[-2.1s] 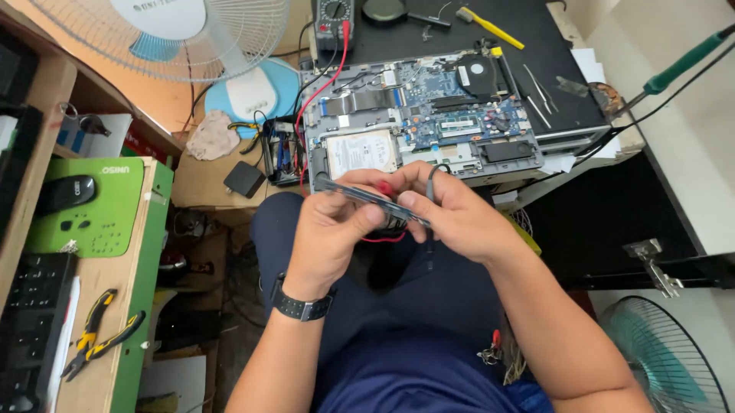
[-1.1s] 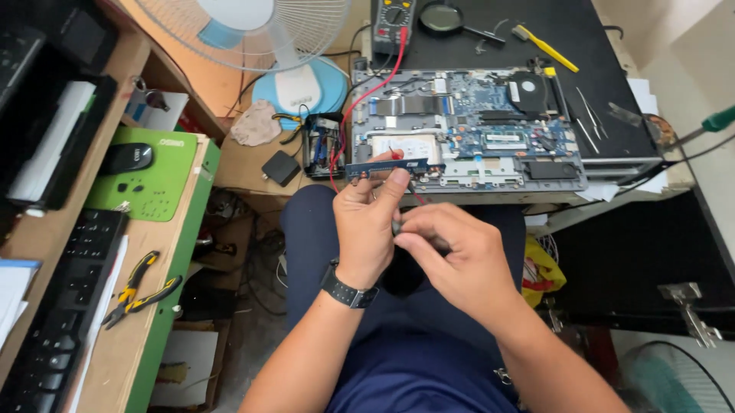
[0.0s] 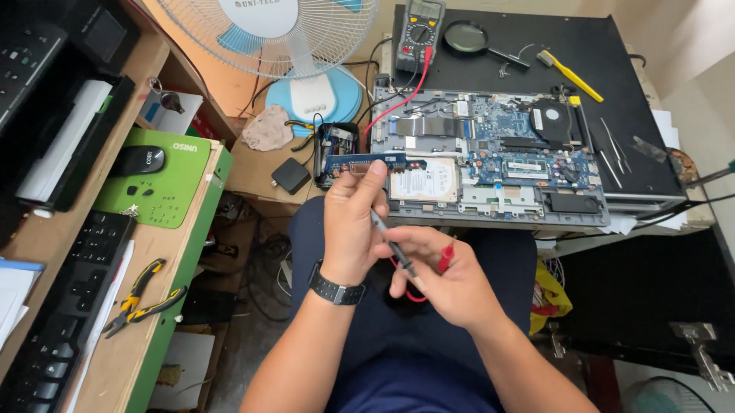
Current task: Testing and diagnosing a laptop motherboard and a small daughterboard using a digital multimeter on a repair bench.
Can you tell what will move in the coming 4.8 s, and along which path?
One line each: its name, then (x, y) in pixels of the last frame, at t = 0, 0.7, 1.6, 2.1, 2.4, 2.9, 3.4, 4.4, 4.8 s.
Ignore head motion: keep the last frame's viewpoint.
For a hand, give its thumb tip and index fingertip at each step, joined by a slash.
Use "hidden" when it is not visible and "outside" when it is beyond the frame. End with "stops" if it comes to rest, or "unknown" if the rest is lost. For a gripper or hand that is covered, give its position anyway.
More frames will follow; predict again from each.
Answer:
small blue daughterboard: (367, 164) (392, 160) (415, 151) (410, 167) (408, 165) (407, 176) (411, 172) (418, 159) (424, 153)
red multimeter probe: (446, 259) (476, 203) (468, 206) (451, 221) (463, 220) (453, 225) (442, 225) (427, 221) (425, 224)
black multimeter probe: (393, 244) (465, 198) (460, 204) (445, 218) hidden hidden hidden hidden hidden
left hand: (377, 161)/(379, 175) (393, 161)/(400, 150) (388, 165)/(418, 160) (391, 188)/(422, 181) (398, 186)/(429, 181) (406, 189)/(422, 182) (408, 192)/(420, 186) (407, 172)/(431, 178) (409, 177)/(422, 180)
right hand: (399, 264)/(389, 236) (452, 187)/(433, 188) (440, 196)/(440, 200) (428, 211)/(426, 214) (434, 210)/(427, 209) (422, 215)/(426, 205) (413, 213)/(419, 211) (422, 196)/(422, 204) (419, 197)/(423, 208)

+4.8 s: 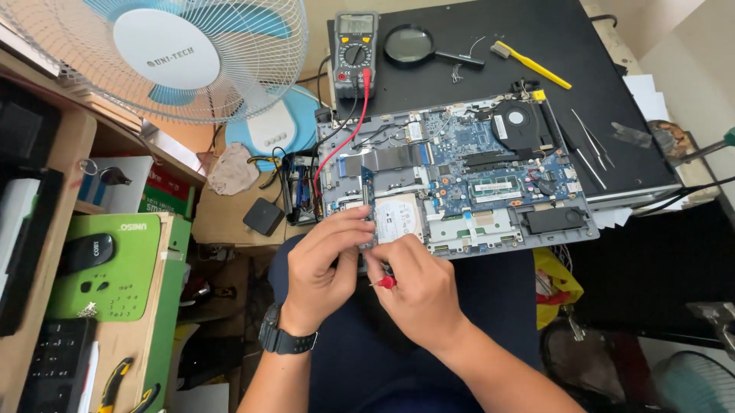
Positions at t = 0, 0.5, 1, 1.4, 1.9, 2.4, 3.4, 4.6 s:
small blue daughterboard: (369, 204) (372, 203) (367, 204) (369, 206) (419, 209) (436, 197) (372, 207) (344, 196)
red multimeter probe: (386, 282) (386, 282) (383, 284) (387, 283) (442, 289) (467, 269) (423, 276) (396, 240)
left hand: (356, 236)/(371, 238) (358, 222)/(361, 203) (354, 217)/(364, 201) (356, 216)/(370, 201) (400, 217)/(428, 202) (393, 212)/(428, 190) (314, 220)/(338, 187) (310, 220)/(320, 189)
right hand: (374, 251)/(380, 265) (374, 248)/(374, 251) (372, 250)/(371, 251) (375, 251)/(373, 249) (430, 248)/(425, 255) (446, 238)/(443, 235) (396, 242)/(391, 241) (382, 227)/(374, 215)

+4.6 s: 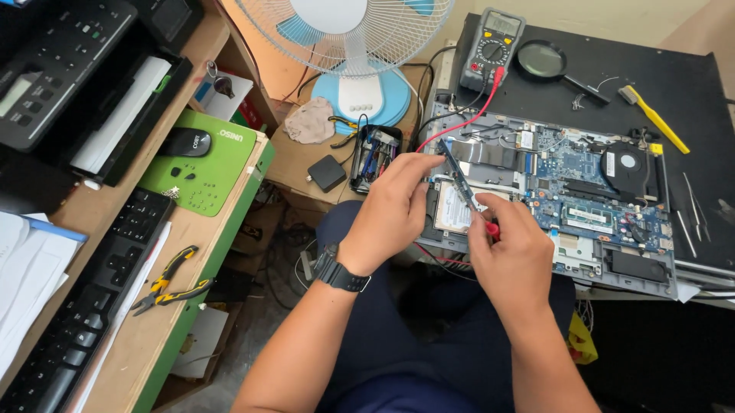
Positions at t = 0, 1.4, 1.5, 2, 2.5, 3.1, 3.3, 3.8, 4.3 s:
small blue daughterboard: (457, 174) (460, 184) (461, 183) (464, 186) (462, 185) (470, 183) (469, 184) (461, 166) (451, 169)
red multimeter probe: (493, 231) (493, 228) (492, 227) (530, 226) (510, 234) (528, 239) (523, 226) (492, 205) (478, 212)
black multimeter probe: hidden hidden hidden (522, 229) (499, 225) (509, 220) (510, 217) hidden hidden
left hand: (420, 183)/(444, 158) (437, 175)/(470, 161) (446, 180)/(473, 157) (460, 192)/(467, 153) (459, 190)/(462, 149) (466, 189)/(471, 151) (463, 190)/(470, 151) (410, 178)/(437, 136) (400, 182)/(418, 150)
right hand: (482, 214)/(479, 200) (478, 213)/(476, 201) (477, 213)/(476, 201) (510, 232)/(505, 189) (489, 239)/(492, 190) (494, 233)/(503, 197) (499, 217)/(502, 193) (481, 200)/(487, 215) (467, 208)/(471, 222)

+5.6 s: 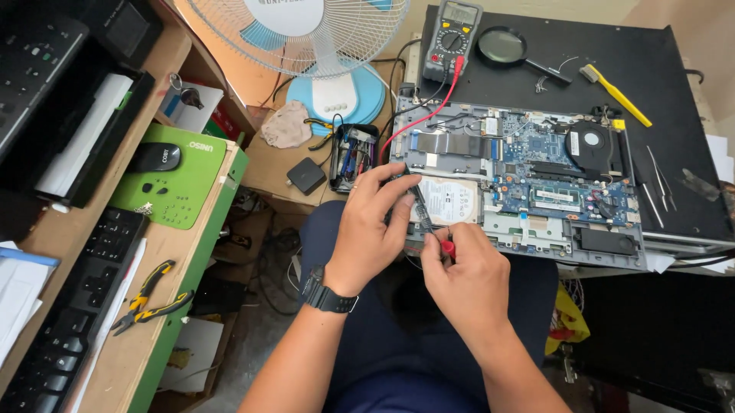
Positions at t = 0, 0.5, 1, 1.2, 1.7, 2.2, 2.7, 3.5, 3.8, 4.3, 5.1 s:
small blue daughterboard: (418, 202) (420, 202) (451, 223) (455, 227) (466, 236) (441, 206) stops
red multimeter probe: (447, 247) (447, 243) (469, 243) (471, 249) (480, 250) (496, 256) (502, 274) (431, 225) (417, 196) (488, 252) (545, 275)
black multimeter probe: hidden hidden hidden hidden hidden hidden (464, 301) (406, 226) (387, 209) (453, 251) (298, 210)
left hand: (406, 194)/(419, 176) (408, 197)/(422, 178) (439, 207)/(444, 196) (449, 221)/(447, 209) (443, 226)/(441, 209) (431, 227)/(445, 202) (476, 312)/(476, 265) (438, 269)/(457, 287) (418, 245)/(445, 262) (466, 287)/(476, 313) (350, 241)/(380, 218)
right hand: (435, 234)/(439, 246) (426, 232)/(436, 229) (453, 225)/(454, 223) (458, 230)/(459, 225) (463, 233)/(464, 224) (476, 235)/(477, 223) (478, 263)/(463, 262) (500, 277)/(501, 266) (501, 274)/(495, 270) (486, 301)/(465, 275) (528, 280)/(525, 270)

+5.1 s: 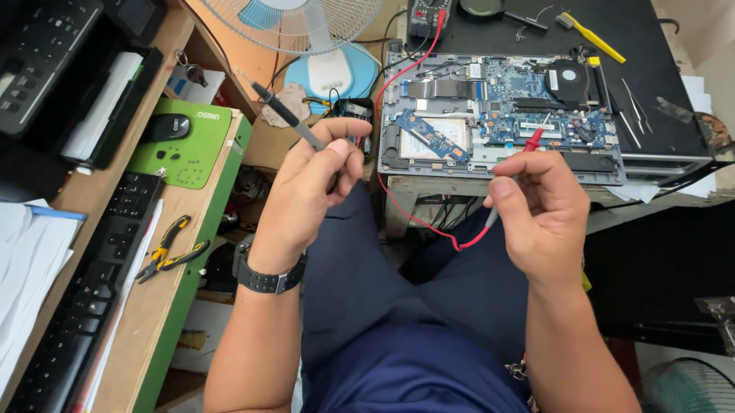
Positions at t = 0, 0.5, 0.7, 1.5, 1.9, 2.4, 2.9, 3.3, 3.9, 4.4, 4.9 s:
red multimeter probe: (517, 169) (431, 244) (431, 240) (459, 194) (486, 191) (498, 207) (563, 244) (477, 256) (511, 201) (527, 170) (517, 159)
black multimeter probe: (293, 122) (429, 196) (431, 207) (436, 239) (364, 252) (151, 237) (262, 211) (387, 190) (499, 165) (533, 139) (523, 123)
left hand: (340, 147)/(367, 131) (390, 177)/(425, 232) (429, 218)/(404, 265) (433, 220)/(448, 209) (344, 181)/(374, 160) (143, 161)/(168, 143) (228, 161)/(253, 153) (340, 156)/(340, 157) (463, 188)/(499, 125) (461, 143)/(474, 125) (449, 131)/(455, 134)
right hand: (503, 176)/(500, 169) (405, 259)/(388, 254) (409, 253)/(398, 251) (467, 211)/(446, 180) (486, 207)/(474, 179) (471, 208)/(487, 210) (567, 241)/(546, 187) (452, 232)/(438, 205) (488, 166)/(477, 156) (507, 144)/(511, 127) (501, 129)/(508, 109)

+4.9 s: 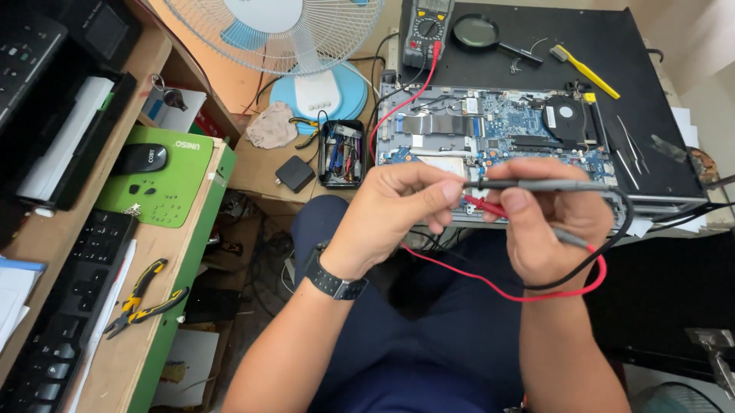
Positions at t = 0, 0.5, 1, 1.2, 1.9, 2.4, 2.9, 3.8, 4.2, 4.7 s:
small blue daughterboard: (404, 158) (404, 158) (404, 158) (404, 158) (432, 169) (431, 174) (420, 148) (417, 150) stops
red multimeter probe: (528, 223) (511, 220) (509, 164) (508, 159) (517, 160) (520, 161) (519, 163) (486, 173) (486, 174) (503, 164)
black multimeter probe: (534, 185) (510, 186) (510, 132) (508, 125) (523, 130) (527, 130) (525, 133) (488, 145) (487, 145) (501, 136)
left hand: (455, 190)/(460, 190) (446, 191)/(448, 182) (445, 138)/(449, 138) (449, 136)/(453, 138) (417, 168)/(400, 136) (409, 171)/(400, 147) (381, 126)/(379, 126) (385, 136)/(384, 122) (380, 139)/(384, 123) (374, 141)/(380, 122)
right hand: (510, 189)/(518, 168) (494, 193)/(499, 174) (491, 140)/(492, 123) (490, 132)/(490, 120) (508, 133)/(506, 123) (511, 132)/(509, 124) (509, 137)/(509, 125) (476, 148)/(470, 137) (476, 150)/(470, 139) (488, 140)/(487, 129)

